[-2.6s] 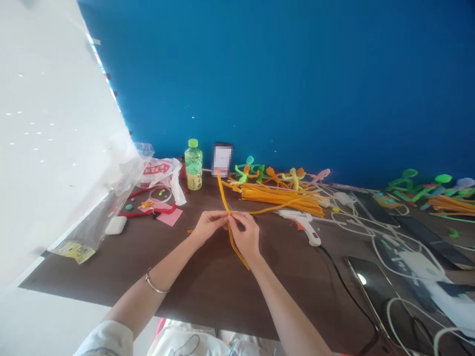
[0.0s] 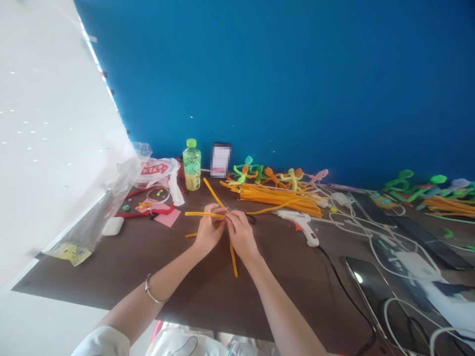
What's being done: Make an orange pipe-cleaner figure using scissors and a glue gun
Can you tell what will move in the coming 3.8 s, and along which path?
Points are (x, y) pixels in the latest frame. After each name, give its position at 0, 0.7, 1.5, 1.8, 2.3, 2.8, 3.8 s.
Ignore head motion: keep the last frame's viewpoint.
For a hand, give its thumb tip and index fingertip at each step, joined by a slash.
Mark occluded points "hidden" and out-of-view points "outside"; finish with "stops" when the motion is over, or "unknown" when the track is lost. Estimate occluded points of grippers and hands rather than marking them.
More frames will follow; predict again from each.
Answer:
left hand: (227, 222)/(220, 207) (228, 223)/(229, 219) (227, 218)/(226, 216) (228, 219)/(227, 215) (224, 215)/(222, 211) (227, 220)/(227, 215) (227, 219)/(227, 215)
right hand: (230, 220)/(223, 216) (227, 225)/(219, 218) (235, 212)/(237, 212) (233, 214)/(237, 213) (232, 220)/(225, 213) (233, 216)/(231, 215) (234, 219)/(224, 216)

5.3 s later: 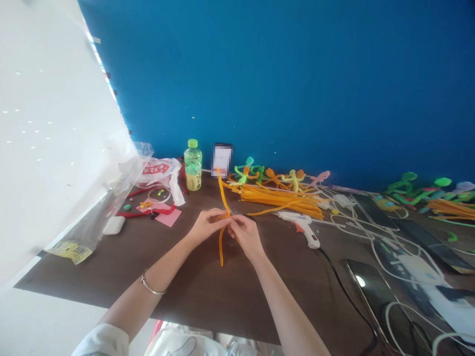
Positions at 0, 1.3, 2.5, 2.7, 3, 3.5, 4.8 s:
left hand: (227, 221)/(230, 216) (231, 225)/(231, 215) (220, 215)/(227, 208) (223, 219)/(228, 213) (227, 218)/(228, 222) stops
right hand: (227, 219)/(227, 222) (238, 221)/(230, 216) (236, 219)/(227, 219) stops

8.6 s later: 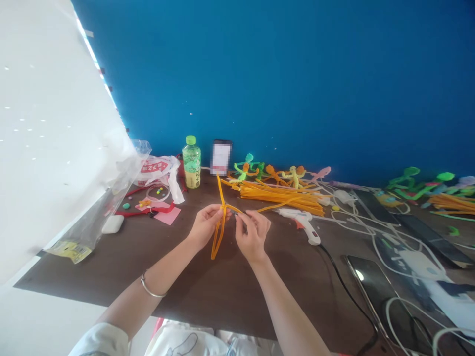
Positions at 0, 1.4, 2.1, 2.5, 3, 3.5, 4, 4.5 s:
left hand: (223, 210)/(226, 208) (225, 212)/(226, 216) (227, 216)/(226, 226) (227, 215)/(226, 213) (226, 213)/(227, 216) (222, 211)/(223, 211) (225, 211)/(228, 216) (222, 206)/(228, 219)
right hand: (239, 217)/(237, 212) (228, 216)/(226, 218) (234, 215)/(232, 215) (230, 216)/(229, 219) (231, 216)/(230, 219) (228, 216)/(226, 216) (227, 218)/(225, 220) (233, 217)/(230, 219)

